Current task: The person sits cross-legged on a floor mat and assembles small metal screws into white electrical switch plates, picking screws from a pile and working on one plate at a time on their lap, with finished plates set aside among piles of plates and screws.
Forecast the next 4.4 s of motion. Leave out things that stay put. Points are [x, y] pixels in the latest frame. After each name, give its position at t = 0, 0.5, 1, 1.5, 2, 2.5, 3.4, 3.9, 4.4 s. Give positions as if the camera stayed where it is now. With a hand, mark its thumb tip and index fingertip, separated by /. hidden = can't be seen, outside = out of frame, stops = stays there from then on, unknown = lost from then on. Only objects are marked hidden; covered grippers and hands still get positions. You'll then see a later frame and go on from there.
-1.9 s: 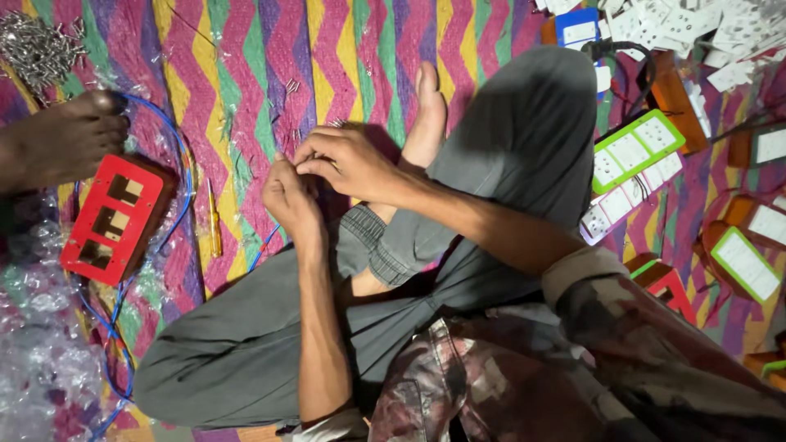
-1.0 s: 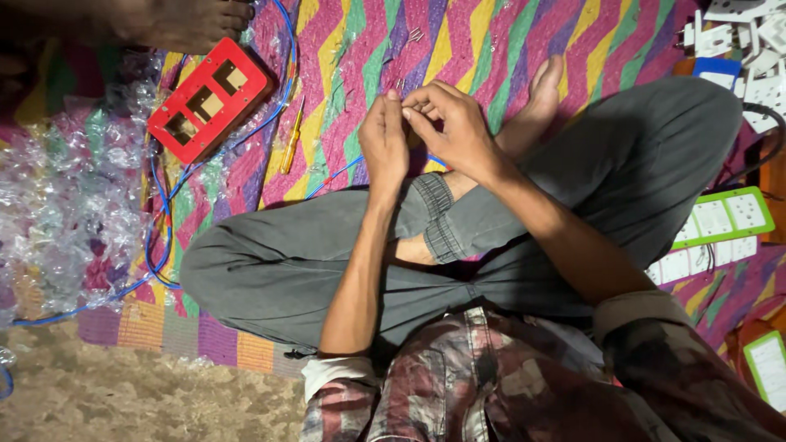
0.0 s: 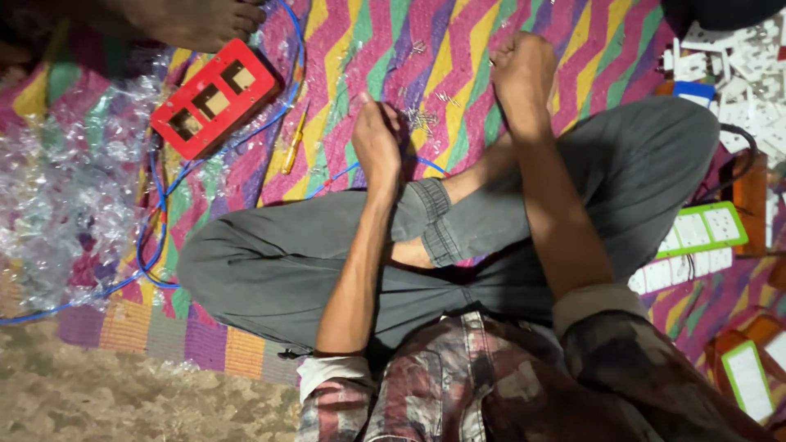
small metal screw: hidden [434, 117] [456, 117] [424, 124] [454, 116] [450, 110] [448, 108] [446, 109] [439, 112]
left hand: [360, 96]/[393, 119] [347, 116]/[379, 136] [437, 130]/[435, 126] [421, 133]/[416, 128] [445, 125]/[449, 122] [444, 113]/[446, 113] [443, 110]/[448, 118] [435, 104]/[441, 123] [427, 103]/[435, 131]
right hand: [494, 48]/[500, 52] [433, 127]/[438, 112] [456, 129]/[462, 120] [421, 117]/[422, 115] [469, 118]/[460, 104] [462, 110]/[452, 96] [458, 114]/[451, 103] [452, 115]/[450, 105] [445, 119]/[445, 111]

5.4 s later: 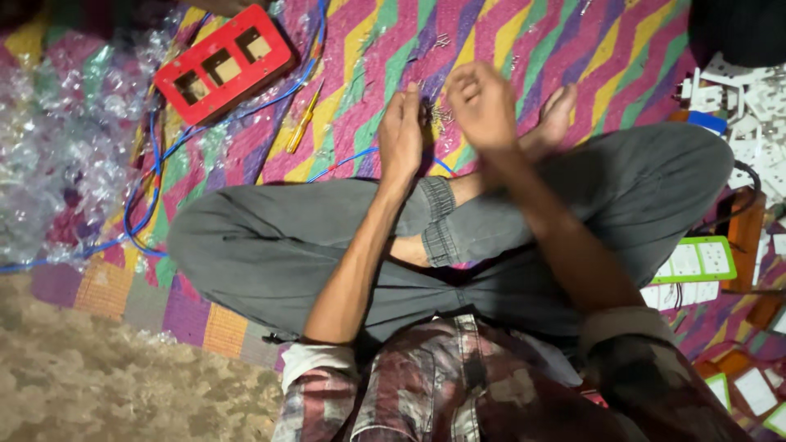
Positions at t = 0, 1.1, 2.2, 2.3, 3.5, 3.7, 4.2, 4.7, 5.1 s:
small metal screw: hidden [436, 115] [453, 107] [453, 110] [440, 112] stops
left hand: [410, 87]/[419, 118] [359, 102]/[382, 127] [441, 115]/[443, 111] [443, 112]/[446, 109] [434, 113]/[436, 116] [434, 114]/[436, 116] [430, 105]/[435, 109] [425, 100]/[433, 124] [429, 103]/[434, 125]
right hand: [447, 81]/[449, 79] [434, 122]/[442, 111] [461, 114]/[457, 109] [462, 114]/[459, 108] [451, 112]/[442, 96] [449, 112]/[442, 97] [445, 112]/[442, 99] [442, 115]/[440, 106] [444, 120]/[442, 110]

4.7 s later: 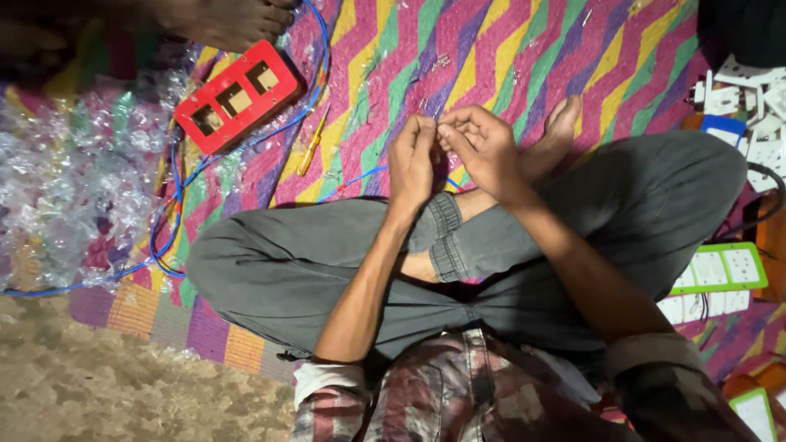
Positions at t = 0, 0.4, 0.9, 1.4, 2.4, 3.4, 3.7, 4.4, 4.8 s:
small metal screw: [438, 124] [440, 128] [430, 142] [434, 146] [479, 130] [530, 179] [537, 129] hidden hidden
left hand: [427, 118]/[436, 141] [430, 122]/[437, 143] [421, 131]/[428, 160] [425, 135]/[431, 165] [466, 115]/[470, 156] outside [487, 302]/[468, 280] [415, 289]/[398, 290] [423, 293]/[397, 274]
right hand: [444, 133]/[442, 124] [447, 137]/[444, 127] [434, 151]/[437, 142] [436, 157]/[443, 147] [486, 138]/[479, 126] [529, 173]/[529, 165] [538, 118]/[538, 116] [566, 115]/[569, 112] [554, 159]/[559, 136]

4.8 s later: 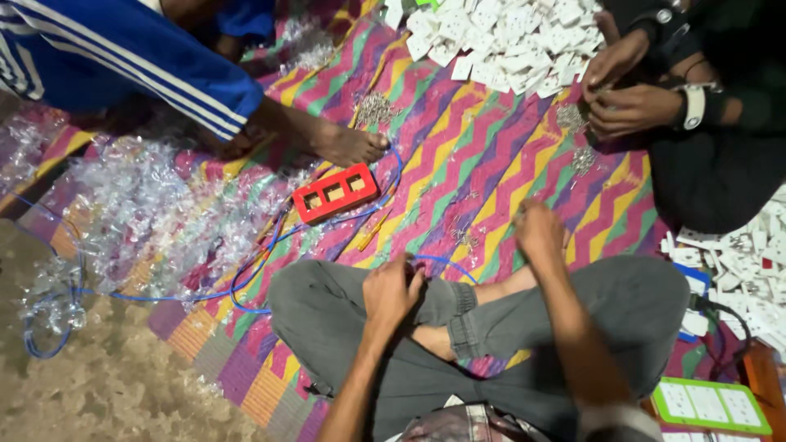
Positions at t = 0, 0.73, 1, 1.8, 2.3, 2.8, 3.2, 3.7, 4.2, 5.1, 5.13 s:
left hand: [426, 266]/[412, 254] [446, 205]/[440, 212] [410, 193]/[406, 197] [430, 208]/[430, 204] [438, 210]/[437, 204] [436, 210]/[435, 209] [430, 212]/[430, 211] [435, 214]/[433, 209] [439, 208]/[439, 202] [452, 214]/[445, 209] [452, 214]/[446, 209]
right hand: [515, 216]/[518, 205] [475, 232]/[483, 219] [444, 220]/[447, 208] [454, 217]/[454, 210] [447, 208]/[445, 204] [445, 207]/[444, 208] [442, 215]/[440, 213] [450, 216]/[445, 214] [457, 209]/[451, 211] [455, 212]/[457, 212] [456, 212]/[457, 212]

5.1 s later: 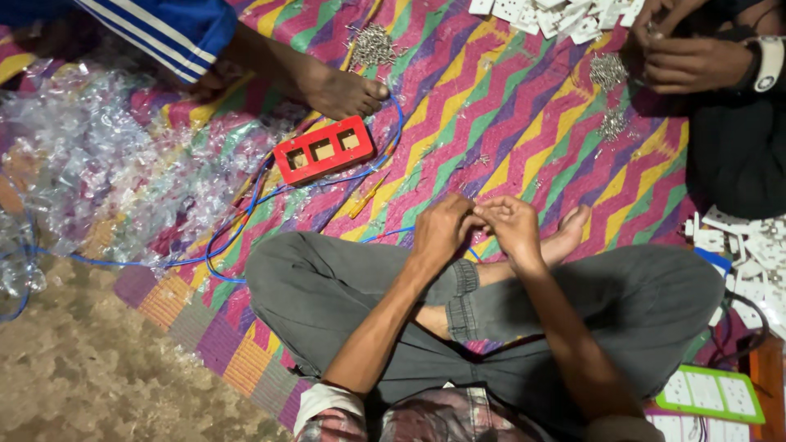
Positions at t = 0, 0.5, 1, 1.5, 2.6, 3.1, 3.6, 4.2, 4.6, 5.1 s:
small metal screw: [474, 207] [471, 214] [473, 203] [465, 201] [460, 201] [453, 171] [504, 184] hidden hidden hidden
left hand: [478, 217]/[471, 209] [466, 216]/[466, 213] [472, 202]/[476, 210] [458, 196]/[459, 218] [456, 194]/[460, 213] [441, 190]/[447, 211] [433, 186]/[442, 209] [439, 189]/[444, 210] [470, 209]/[473, 202] [466, 205]/[468, 204]
right hand: [478, 207]/[480, 206] [478, 215]/[477, 211] [482, 208]/[482, 195] [467, 206]/[471, 192] [463, 209]/[467, 193] [455, 160]/[461, 149] [500, 176]/[510, 169] [476, 200]/[480, 195] [479, 214]/[480, 211] [480, 207]/[478, 201]

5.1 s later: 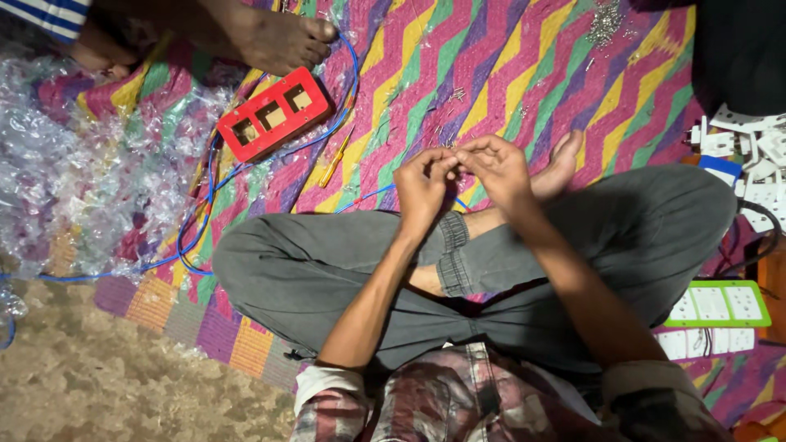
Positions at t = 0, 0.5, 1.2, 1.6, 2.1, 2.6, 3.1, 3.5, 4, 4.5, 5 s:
small metal screw: [456, 151] [443, 153] [440, 153] [439, 154] [441, 153] [440, 154] [440, 155] [439, 153] [436, 159] [442, 146] [487, 108]
left hand: [449, 157]/[452, 154] [438, 157]/[441, 155] [436, 158]/[439, 155] [434, 158]/[438, 156] [435, 158]/[438, 154] [436, 157]/[438, 153] [435, 159]/[438, 155] [435, 156]/[437, 156] [429, 147]/[430, 174] [428, 143]/[428, 162] [392, 131]/[409, 152]
right hand: [465, 156]/[463, 149] [450, 156]/[444, 143] [451, 157]/[443, 146] [449, 159]/[441, 146] [449, 159]/[441, 146] [450, 156]/[441, 142] [450, 157]/[442, 143] [447, 157]/[441, 147] [441, 165]/[440, 157] [446, 138]/[451, 136] [486, 101]/[490, 97]

